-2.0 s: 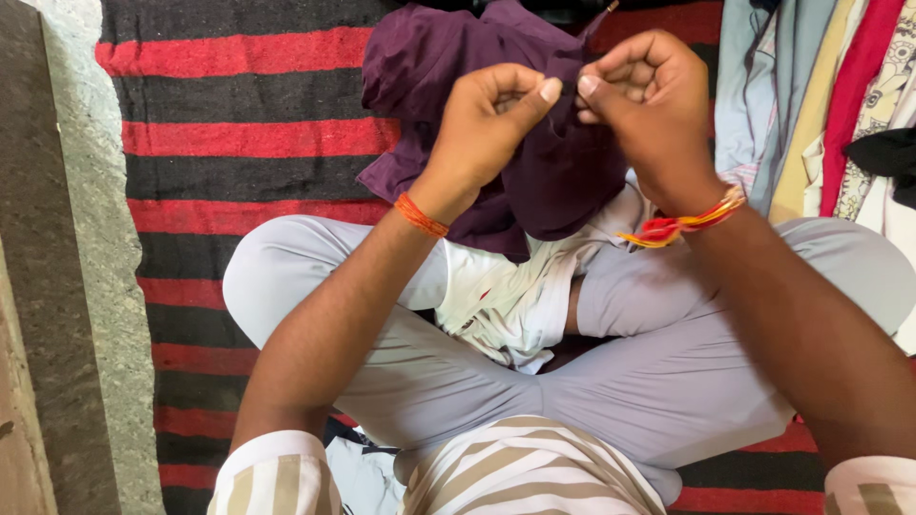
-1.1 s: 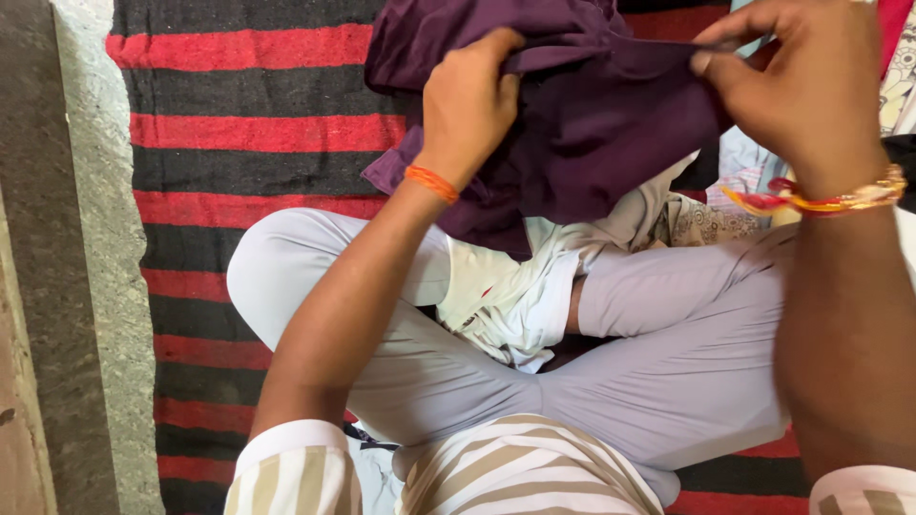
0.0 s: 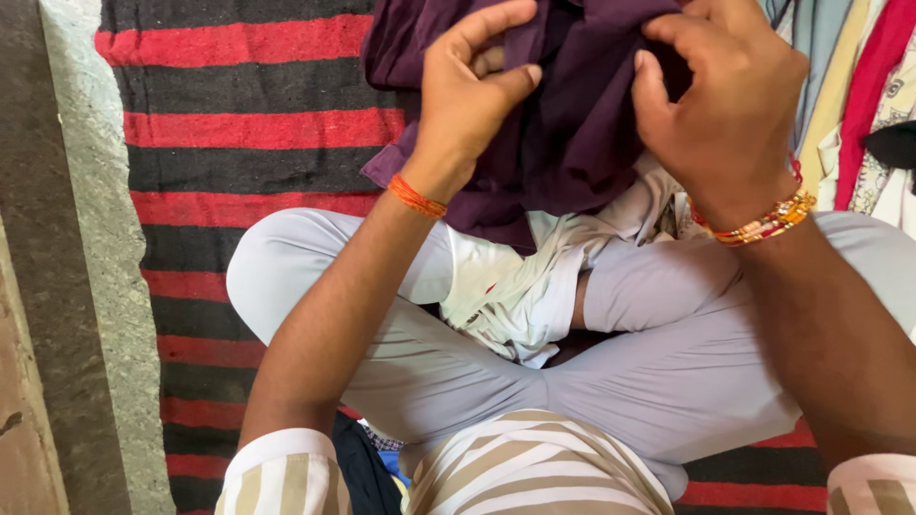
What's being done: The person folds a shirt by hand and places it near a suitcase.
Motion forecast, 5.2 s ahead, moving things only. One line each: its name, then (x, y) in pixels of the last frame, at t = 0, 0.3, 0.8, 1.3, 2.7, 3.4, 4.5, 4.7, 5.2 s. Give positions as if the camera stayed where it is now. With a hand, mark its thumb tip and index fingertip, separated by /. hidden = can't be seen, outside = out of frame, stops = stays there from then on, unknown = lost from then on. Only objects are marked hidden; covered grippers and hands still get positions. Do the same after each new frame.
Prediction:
dark purple button-up shirt: (544, 114) (543, 115) (554, 94) (553, 116) (556, 129) stops
left hand: (531, 75)/(532, 13) (533, 97)/(550, 3) (552, 131)/(582, 22) (558, 63)/(549, 80) (574, 84)/(564, 107) (575, 87)/(562, 107) (572, 79)/(560, 101) (567, 74)/(553, 86) (563, 76)/(554, 69)
right hand: (655, 73)/(647, 52) (586, 96)/(604, 85) (579, 108)/(597, 94) (622, 87)/(629, 79) (596, 92)/(629, 87) (597, 86)/(627, 76) (604, 81)/(629, 65) (593, 70)/(610, 64) (590, 78)/(608, 42)

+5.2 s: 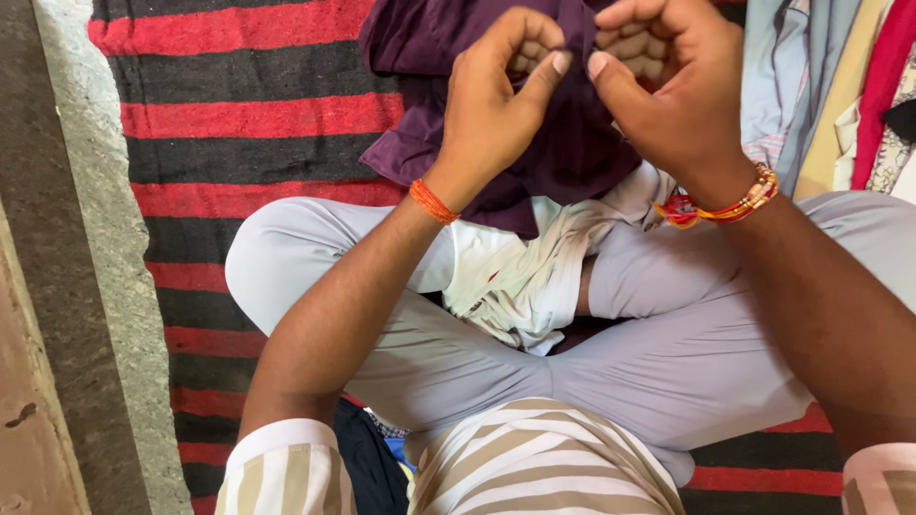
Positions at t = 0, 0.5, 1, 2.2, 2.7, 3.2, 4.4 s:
dark purple button-up shirt: (558, 112) (548, 102) (547, 95) (539, 110) (562, 105) (540, 106) (561, 118)
left hand: (561, 56)/(552, 49) (534, 55)/(495, 59) (536, 56)/(518, 61) (550, 45)/(549, 30) (558, 38)/(550, 17) (527, 29)/(539, 19) (571, 59)/(557, 64)
right hand: (589, 58)/(608, 19) outside/(699, 24) (707, 34)/(707, 24) (576, 92)/(584, 72) (602, 78)/(633, 79) (578, 94)/(576, 68) (593, 64)/(613, 53)

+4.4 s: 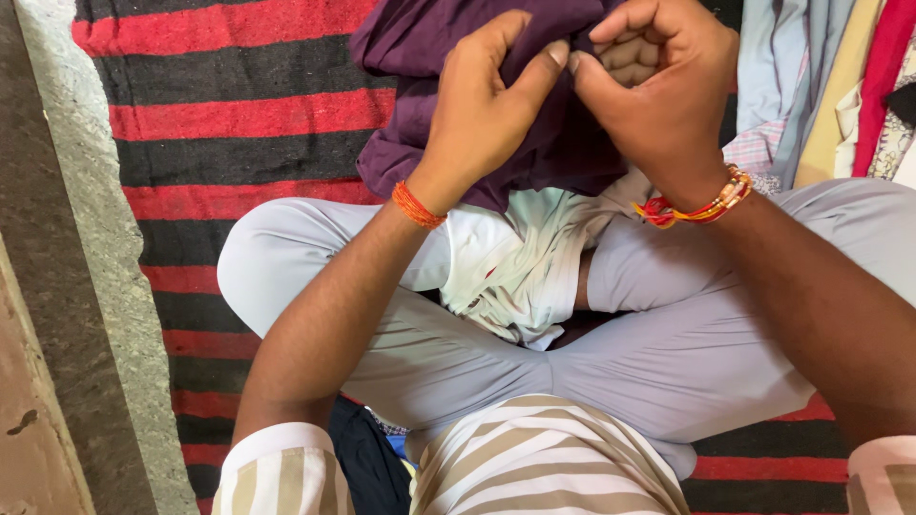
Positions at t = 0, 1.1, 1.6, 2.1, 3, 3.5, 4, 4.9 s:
dark purple button-up shirt: (551, 107) (547, 104) (540, 105) (541, 113) (535, 107) (535, 106) (550, 108) (538, 90)
left hand: (558, 46)/(545, 51) (553, 46)/(551, 54) (556, 46)/(562, 54) (557, 56)/(565, 70) (554, 48)/(557, 64) (548, 56)/(548, 70) (540, 50)/(528, 6) unknown
right hand: (583, 50)/(603, 38) (576, 56)/(609, 40) (594, 48)/(600, 32) (579, 64)/(595, 47) (580, 45)/(596, 34) (572, 55)/(594, 47) (567, 51)/(585, 41) (629, 25)/(648, 24)

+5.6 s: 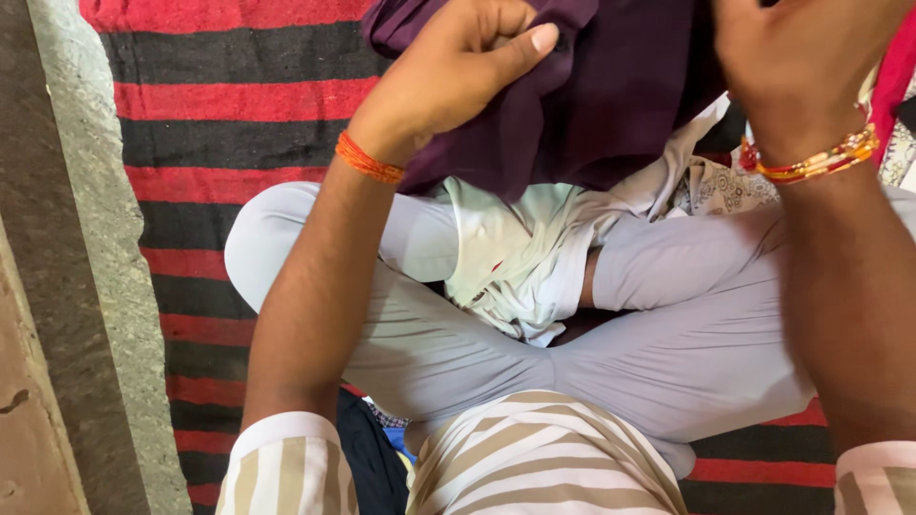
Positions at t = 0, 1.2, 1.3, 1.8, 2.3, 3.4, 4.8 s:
dark purple button-up shirt: (565, 86) (560, 113) (560, 113) (564, 107) (563, 116) (557, 120) (553, 100)
left hand: (551, 44)/(524, 73) (591, 54)/(588, 61) (591, 52)/(584, 61) (586, 43)/(583, 56) (584, 51)/(586, 70) (584, 52)/(561, 93) (564, 11)/(564, 41)
right hand: outside/(745, 21) (607, 61)/(639, 47) (608, 59)/(641, 45) (619, 50)/(630, 33) (610, 58)/(634, 43) (588, 62)/(625, 52) (611, 54)/(609, 32)

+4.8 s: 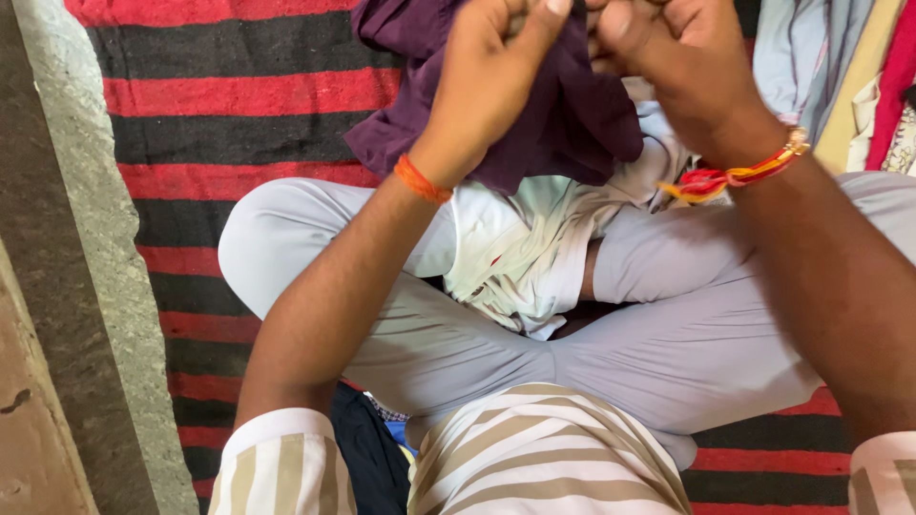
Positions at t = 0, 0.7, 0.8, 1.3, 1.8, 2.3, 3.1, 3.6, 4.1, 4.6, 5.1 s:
dark purple button-up shirt: (544, 93) (553, 77) (553, 78) (542, 84) (534, 98) (534, 99) (535, 103) (544, 109) (548, 114) (544, 109) (544, 105)
left hand: (554, 0)/(555, 32) (517, 52)/(510, 12) (513, 36)/(513, 5) (548, 17)/(539, 26) (562, 58)/outside (561, 57)/outside (562, 50)/(535, 0) (564, 52)/(528, 14) (581, 42)/(560, 19) (566, 25)/(529, 0) (576, 30)/outside
right hand: (602, 45)/(600, 21) outside (697, 13)/(683, 1) (598, 113)/(607, 113) (592, 43)/(608, 58) (587, 55)/(592, 62) (602, 40)/(593, 48) (584, 60)/(596, 58) (577, 56)/(593, 56) (561, 70)/(587, 47) (589, 48)/(593, 39)

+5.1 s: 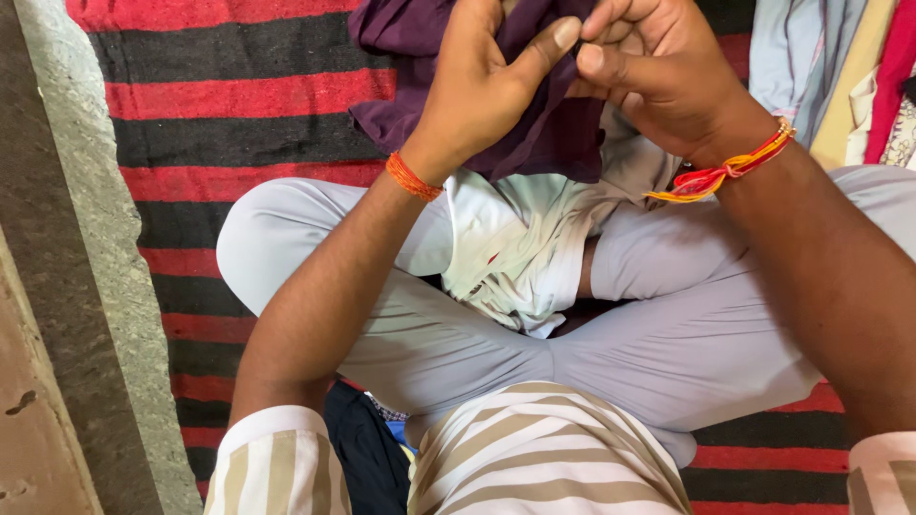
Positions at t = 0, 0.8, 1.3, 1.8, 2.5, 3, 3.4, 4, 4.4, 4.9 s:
dark purple button-up shirt: (541, 103) (532, 102) (508, 82) (518, 130) (468, 64) outside (407, 37) (428, 20) (416, 18) (429, 33)
left hand: (571, 28)/outside (540, 76)/(544, 46) (572, 201)/(580, 182) (533, 136)/(502, 54) outside outside outside outside (564, 35)/outside (526, 124)/(562, 84)
right hand: (585, 45)/(588, 37) (651, 104)/(618, 91) (588, 38)/outside (571, 298)/(522, 294) (553, 95)/(540, 75) outside (674, 133)/(698, 100) outside outside (668, 35)/(681, 9)

